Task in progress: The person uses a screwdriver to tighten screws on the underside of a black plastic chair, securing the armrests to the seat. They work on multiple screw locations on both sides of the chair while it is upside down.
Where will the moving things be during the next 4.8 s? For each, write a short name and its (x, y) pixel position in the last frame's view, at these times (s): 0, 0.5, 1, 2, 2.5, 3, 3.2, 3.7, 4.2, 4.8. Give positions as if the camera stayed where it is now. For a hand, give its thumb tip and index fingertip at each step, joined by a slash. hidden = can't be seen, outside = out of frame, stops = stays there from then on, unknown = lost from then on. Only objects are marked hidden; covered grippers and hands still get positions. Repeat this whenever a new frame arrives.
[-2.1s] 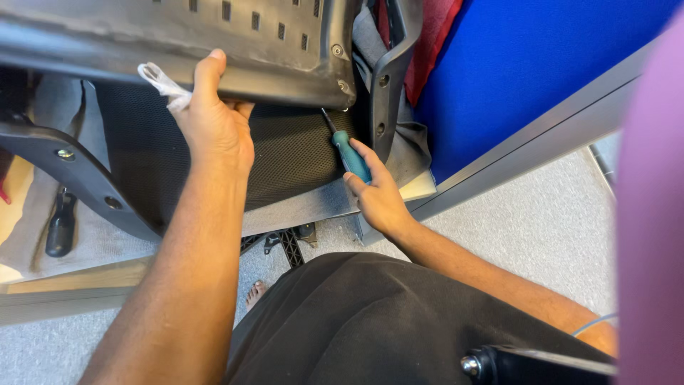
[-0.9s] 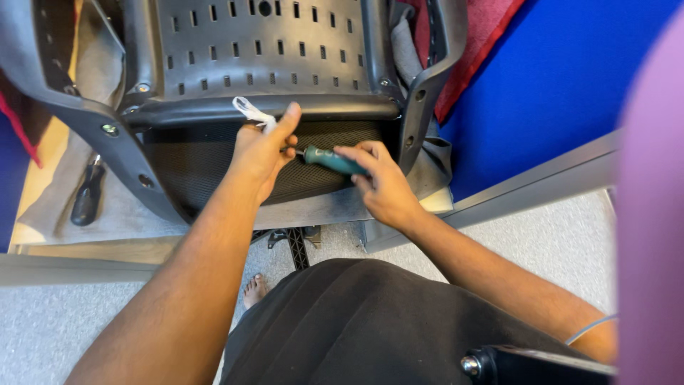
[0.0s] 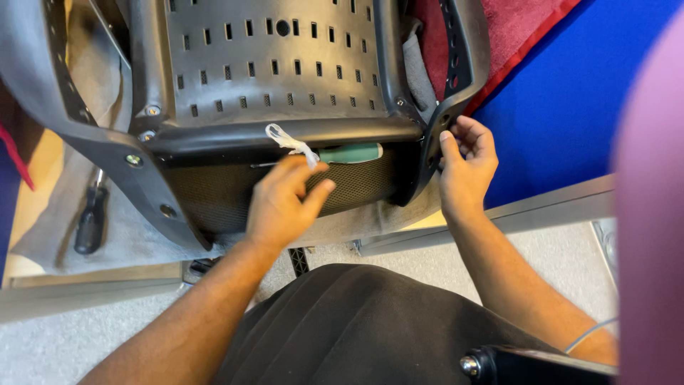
teal-handled screwdriver: (342, 155) (342, 155) (361, 202) (481, 220) (494, 294) (519, 327) (520, 313) (517, 293) (493, 283) (457, 282)
small metal screw: hidden (408, 106) hidden hidden hidden (412, 239) (421, 253) (438, 278) (429, 287) (409, 297)
left hand: (332, 185)/(325, 164) (427, 107)/(430, 89) (434, 110)/(432, 95) (453, 107)/(454, 91) (430, 184)/(434, 173) (427, 245)/(426, 236) (427, 255)/(425, 246) (443, 285)/(434, 274) (436, 292)/(425, 282) (418, 300)/(406, 294)
right hand: (445, 134)/(458, 120) (442, 135)/(458, 125) (368, 223)/(371, 188) (508, 185)/(494, 193) (538, 278)/(518, 279) (550, 308)/(539, 308) (529, 283)/(525, 283) (495, 276)/(495, 276) (473, 277)/(472, 269) (442, 284)/(433, 268)

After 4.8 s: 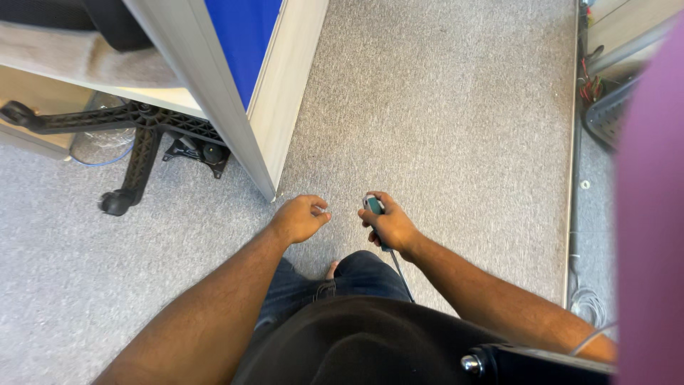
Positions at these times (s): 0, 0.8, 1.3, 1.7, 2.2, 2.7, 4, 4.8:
teal-handled screwdriver: (378, 220) (347, 187) (346, 183) (346, 184) (348, 183) (336, 175) (306, 115) outside
small metal screw: (323, 210) hidden hidden hidden hidden hidden (278, 111) outside
left hand: (329, 217)/(324, 207) (314, 196)/(308, 186) (308, 197)/(301, 191) (295, 196)/(300, 183) (286, 198)/(288, 195) (296, 186)/(297, 185) (277, 108)/(282, 107) outside
right hand: (361, 212)/(367, 196) (331, 184)/(339, 183) (331, 173)/(332, 172) (333, 176)/(332, 174) (336, 174)/(334, 172) (322, 164)/(322, 159) (282, 103)/(288, 93) outside

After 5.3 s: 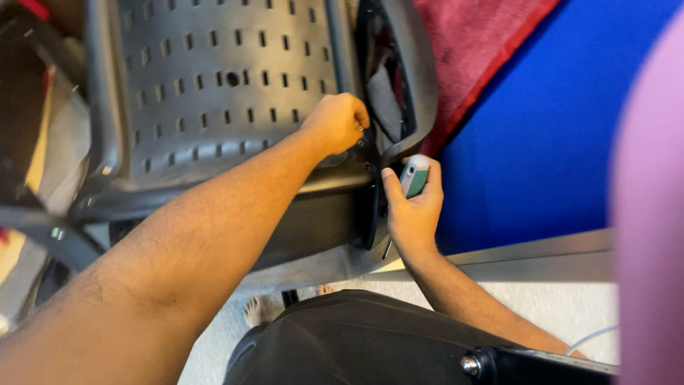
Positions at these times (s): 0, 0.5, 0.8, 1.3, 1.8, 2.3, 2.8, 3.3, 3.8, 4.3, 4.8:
teal-handled screwdriver: (409, 187) (413, 186) (409, 184) (418, 163) (414, 159) stops
left hand: (360, 129)/(366, 123) (364, 138)/(371, 134) (363, 139)/(370, 133) (364, 148)/(365, 139) (363, 147)/(369, 132) (365, 148)/(358, 141) (365, 145)/(366, 137) (369, 143)/(359, 134) (364, 144)/(357, 131) (360, 145)/(366, 139) (363, 142)/(373, 128)
right hand: (387, 172)/(406, 166) (392, 171)/(405, 169) (386, 172)/(399, 164) (392, 149)/(406, 141) stops

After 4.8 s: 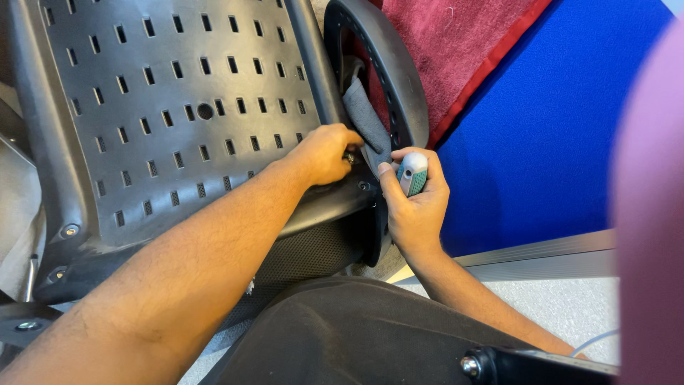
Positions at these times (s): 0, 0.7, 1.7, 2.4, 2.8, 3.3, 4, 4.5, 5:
teal-handled screwdriver: (411, 176) (411, 178) (409, 179) (409, 180) (410, 180) (409, 181) (410, 181) (409, 180) (429, 205)
left hand: (350, 161)/(360, 145) (348, 164)/(361, 154) (350, 164)/(345, 155) (353, 164)/(352, 153) (352, 164)/(350, 153) (352, 163)/(348, 156) (348, 163)/(348, 153) (348, 161)/(356, 152) (348, 161)/(349, 151)
right hand: (382, 168)/(395, 160) (383, 167)/(394, 159) (382, 169)/(393, 160) (382, 170)/(394, 161) (383, 169)/(394, 160) (381, 169)/(393, 160) (383, 171)/(394, 162) (382, 169)/(393, 160) (404, 186)/(410, 176)

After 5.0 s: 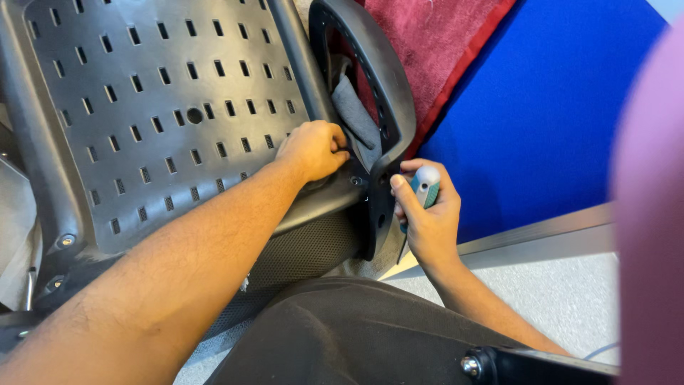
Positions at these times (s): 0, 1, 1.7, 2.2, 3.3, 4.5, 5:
teal-handled screwdriver: (421, 198) (412, 246) (418, 251) (418, 243) (401, 240) (403, 242) (411, 229)
left hand: (340, 158)/(341, 148) (341, 153)/(352, 145) (347, 150)/(359, 140) (369, 116)/(365, 109) (367, 202)/(375, 196) stops
right hand: (396, 180)/(402, 170) (386, 242)/(392, 232) (393, 248)/(398, 239) (392, 239)/(399, 227) (376, 244)/(385, 212) (379, 244)/(387, 211) (389, 226)/(395, 209)

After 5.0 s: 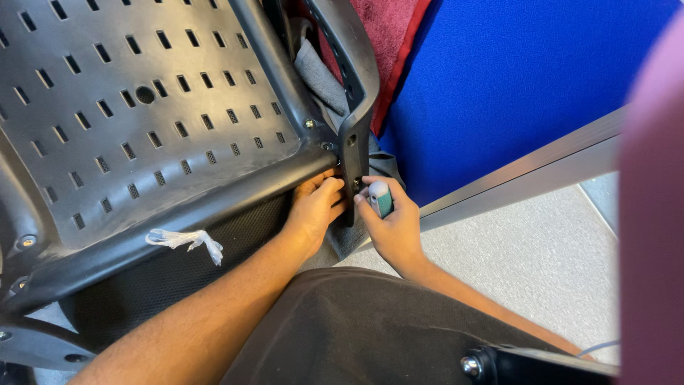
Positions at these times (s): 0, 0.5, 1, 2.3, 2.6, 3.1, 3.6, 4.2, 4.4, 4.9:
teal-handled screwdriver: (381, 201) (375, 188) (375, 183) (378, 207) stops
left hand: (338, 180)/(344, 172) (338, 182)/(346, 171) (340, 183)/(341, 170) (327, 142)/(331, 143) (330, 148)/(333, 146) (327, 152)/(332, 144) (332, 154)/(326, 142) (330, 150)/(339, 143) (333, 152)/(325, 141) (333, 152)/(324, 143)
right hand: (358, 200)/(363, 182) (361, 192)/(364, 181) (357, 191)/(363, 185) (355, 184)/(361, 186) stops

